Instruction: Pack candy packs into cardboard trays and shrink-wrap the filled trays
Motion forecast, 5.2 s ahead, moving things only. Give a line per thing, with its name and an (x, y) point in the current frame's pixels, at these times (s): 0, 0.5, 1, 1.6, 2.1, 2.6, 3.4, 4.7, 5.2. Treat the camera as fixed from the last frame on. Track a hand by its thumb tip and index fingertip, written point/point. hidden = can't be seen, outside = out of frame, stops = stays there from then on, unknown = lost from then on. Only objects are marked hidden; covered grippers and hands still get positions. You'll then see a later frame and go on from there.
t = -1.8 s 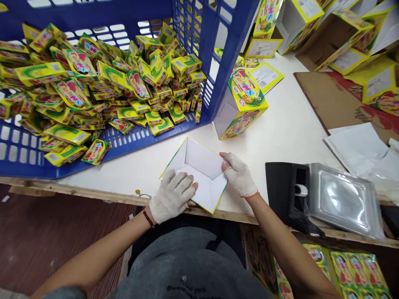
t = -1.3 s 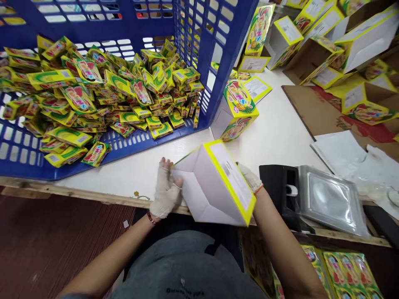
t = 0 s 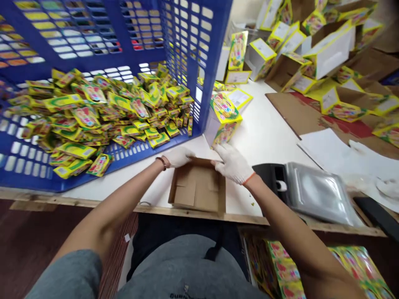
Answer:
yellow-green candy pack: (159, 140) (158, 140) (176, 163) (184, 206) (187, 205) stops
yellow-green candy pack: (99, 164) (99, 164) (99, 164) (110, 167) (190, 188) (185, 192) (187, 187) stops
yellow-green candy pack: (77, 150) (77, 150) (77, 150) (77, 150) (77, 150) (121, 157) (190, 168) (190, 174) (190, 174)
yellow-green candy pack: (71, 168) (71, 168) (71, 168) (71, 168) (71, 168) (71, 168) (71, 168) (169, 161) (209, 198)
left hand: (194, 150)/(192, 146) (161, 153)/(157, 141) (173, 166)/(178, 173) (114, 175)/(106, 169) (147, 175)/(138, 159) (100, 159)/(98, 160) (117, 172)/(112, 162) (158, 169)/(157, 169) (122, 165)/(117, 157)
right hand: (211, 163)/(207, 149) (203, 170)/(201, 167) (179, 166)/(180, 166) (190, 201)/(188, 203) (190, 182)/(186, 181) (188, 185)/(186, 188) (191, 167)/(182, 165) (187, 171)/(181, 166) (210, 193)/(206, 193)

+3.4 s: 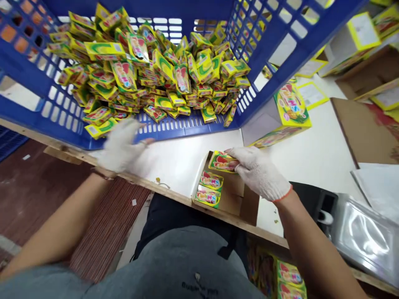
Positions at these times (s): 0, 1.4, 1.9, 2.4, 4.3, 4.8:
yellow-green candy pack: (224, 162) (216, 167) stops
yellow-green candy pack: (101, 128) (205, 149) (237, 202) (228, 206) (234, 207) (234, 207)
yellow-green candy pack: hidden (98, 119) (98, 119) hidden (236, 194) (239, 188)
yellow-green candy pack: hidden (105, 132) (105, 132) hidden (92, 114) (229, 168)
left hand: (148, 145)/(145, 132) (199, 156)/(193, 154) (153, 137)/(149, 127) unknown
right hand: (232, 164)/(220, 157) (222, 165)/(215, 157) (239, 196)/(232, 193) (231, 202)/(229, 199) (233, 183)/(230, 184) (238, 166)/(233, 165)

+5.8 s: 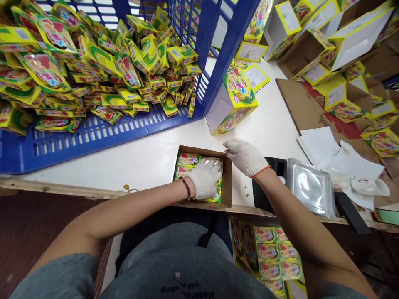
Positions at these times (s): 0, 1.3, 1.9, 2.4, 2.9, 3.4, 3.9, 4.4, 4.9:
yellow-green candy pack: hidden (187, 135) (184, 183) (188, 181) (178, 194) (181, 192) stops
yellow-green candy pack: hidden hidden hidden hidden (109, 94) (192, 170) (180, 176) stops
yellow-green candy pack: hidden hidden hidden hidden hidden (148, 117) (161, 126) (186, 162) (183, 158)
left hand: (216, 189)/(218, 175) (175, 126)/(177, 121) (170, 151)/(173, 147) (146, 130)/(146, 122) (109, 104)/(108, 101) (154, 137)/(159, 125) (163, 132)/(162, 127) (158, 129)/(165, 119) (128, 108)/(128, 106)
right hand: (226, 153)/(221, 154) (206, 143)/(202, 137) (189, 183)/(194, 187) (196, 181)/(196, 181) (182, 184)/(182, 188) (195, 167)/(193, 166) (187, 164)/(185, 166) (194, 161)/(202, 159) (194, 164)/(199, 167)

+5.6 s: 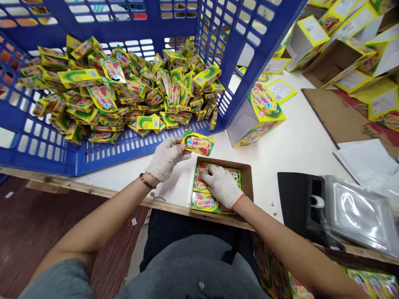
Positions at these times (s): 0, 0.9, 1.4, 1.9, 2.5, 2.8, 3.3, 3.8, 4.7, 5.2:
yellow-green candy pack: (199, 143) (232, 205) stops
yellow-green candy pack: (148, 122) (148, 122) (160, 121) (210, 149) (239, 187) (234, 186) (229, 188) stops
yellow-green candy pack: hidden hidden hidden hidden hidden hidden hidden (200, 154) (230, 172) (231, 175)
yellow-green candy pack: hidden hidden hidden hidden hidden hidden (173, 124) (173, 124) (170, 124) (215, 172)
left hand: (190, 146)/(184, 144) (212, 199)/(204, 196) (169, 129)/(159, 123) (211, 164)/(209, 137) (213, 153)/(212, 143) (173, 129)/(163, 114) (162, 125)/(157, 120) (191, 145)/(192, 139) (180, 132)/(167, 121) (213, 184)/(218, 166)
right hand: (205, 182)/(201, 175) (244, 200)/(240, 196) (243, 200)/(238, 199) (230, 172)/(222, 160) (247, 183)/(241, 184) (240, 180)/(237, 179) (237, 190)/(234, 187) (227, 173)/(222, 160) (237, 175)/(232, 172) (237, 176)/(230, 173)

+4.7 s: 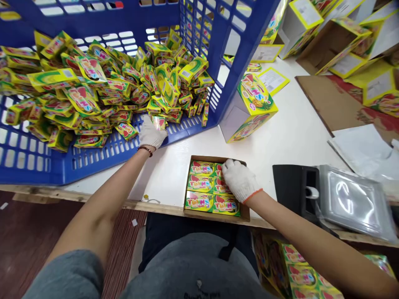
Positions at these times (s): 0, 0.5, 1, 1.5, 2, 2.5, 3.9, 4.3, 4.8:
yellow-green candy pack: (158, 124) (204, 174) (207, 196) (209, 202) hidden hidden hidden hidden hidden
yellow-green candy pack: hidden hidden hidden hidden hidden hidden (211, 206) (213, 187) (214, 187)
yellow-green candy pack: (127, 130) (127, 130) (127, 130) (127, 130) (127, 130) (127, 130) (127, 130) (133, 136) (142, 145)
left hand: (170, 131)/(155, 120) (204, 185)/(208, 166) (197, 205)/(204, 197) (205, 207)/(213, 196) (211, 205)/(221, 190) (207, 206)/(217, 195) (208, 205)/(216, 187) (148, 139)/(139, 132) unknown
right hand: (230, 172)/(226, 169) (230, 174)/(224, 170) (232, 172)/(226, 171) (228, 170)/(225, 167) (230, 174)/(226, 168) (230, 170)/(223, 165) (220, 190)/(211, 185) (227, 185)/(220, 181) (226, 181)/(212, 174)

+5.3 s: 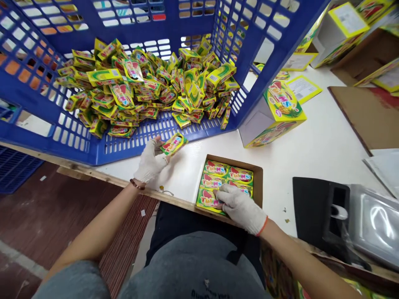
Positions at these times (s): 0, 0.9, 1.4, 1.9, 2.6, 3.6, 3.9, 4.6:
yellow-green candy pack: (173, 145) (207, 181) (212, 181) stops
yellow-green candy pack: (181, 120) (181, 118) (216, 158) (212, 165) (215, 163) hidden hidden (217, 164)
yellow-green candy pack: hidden hidden hidden (175, 108) (176, 130) (225, 174) (247, 185) (238, 185)
left hand: (171, 155)/(162, 137) (188, 126)/(178, 109) (210, 161)/(217, 156) (179, 108)/(173, 108) (171, 137)/(168, 137) (209, 172)/(209, 164) (231, 189)/(236, 186) unknown
right hand: (221, 202)/(217, 202) (206, 191)/(205, 176) (223, 165)/(219, 151) (222, 166)/(217, 161) (221, 171)/(218, 167) (241, 160)/(232, 148) (246, 215)/(230, 163) (248, 200)/(241, 196)

